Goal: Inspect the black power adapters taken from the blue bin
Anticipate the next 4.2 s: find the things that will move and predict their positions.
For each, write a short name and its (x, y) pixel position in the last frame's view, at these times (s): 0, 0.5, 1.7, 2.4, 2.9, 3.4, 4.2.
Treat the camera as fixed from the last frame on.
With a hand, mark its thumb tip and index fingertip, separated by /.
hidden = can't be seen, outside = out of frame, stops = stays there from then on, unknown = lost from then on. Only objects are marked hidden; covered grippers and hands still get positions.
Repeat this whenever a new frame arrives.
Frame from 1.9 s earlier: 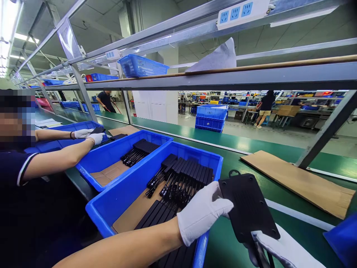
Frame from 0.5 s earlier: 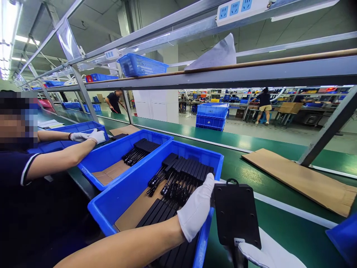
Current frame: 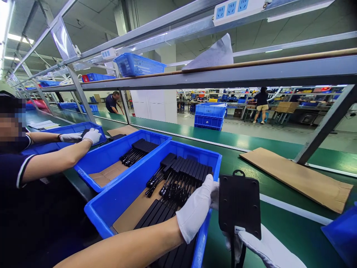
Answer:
left hand: (211, 173)/(240, 191) (213, 175)/(239, 195) (230, 191)/(241, 200) (224, 185)/(236, 191) unknown
right hand: (240, 228)/(229, 228) (246, 221)/(231, 234) (245, 216)/(233, 230) (244, 221)/(233, 229) (240, 223)/(243, 246) (239, 219)/(234, 234) (233, 235)/(235, 249)

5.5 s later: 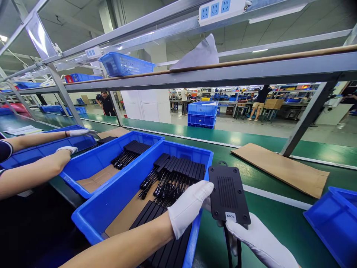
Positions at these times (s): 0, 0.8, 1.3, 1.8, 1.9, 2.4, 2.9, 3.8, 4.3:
black power adapter with cables: (228, 195) (229, 195) (229, 194) (229, 193) (229, 193) (231, 192) (223, 198) outside outside
left hand: (215, 184)/(226, 192) (213, 182)/(228, 191) (212, 182)/(224, 191) (212, 181)/(226, 191) (213, 181)/(226, 192) (213, 180)/(223, 193) (244, 223)/(221, 185) (264, 253)/(254, 240) (240, 209)/(242, 221)
right hand: (223, 222)/(225, 233) (225, 222)/(233, 238) (225, 217)/(231, 239) (226, 215)/(226, 232) (226, 216)/(226, 233) (226, 215)/(230, 233) (225, 225)/(232, 235) outside outside

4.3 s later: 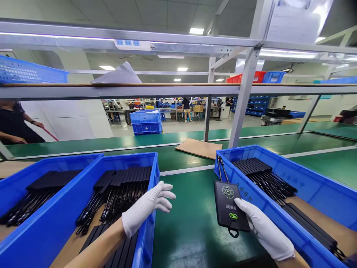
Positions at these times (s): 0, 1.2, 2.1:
black power adapter with cables: (230, 205) (179, 199) (180, 196)
left hand: (164, 179)/(173, 188) (174, 201)/(179, 191) (175, 199)/(179, 189)
right hand: (236, 198)/(225, 197) (191, 196)/(187, 185) (186, 193)/(179, 192)

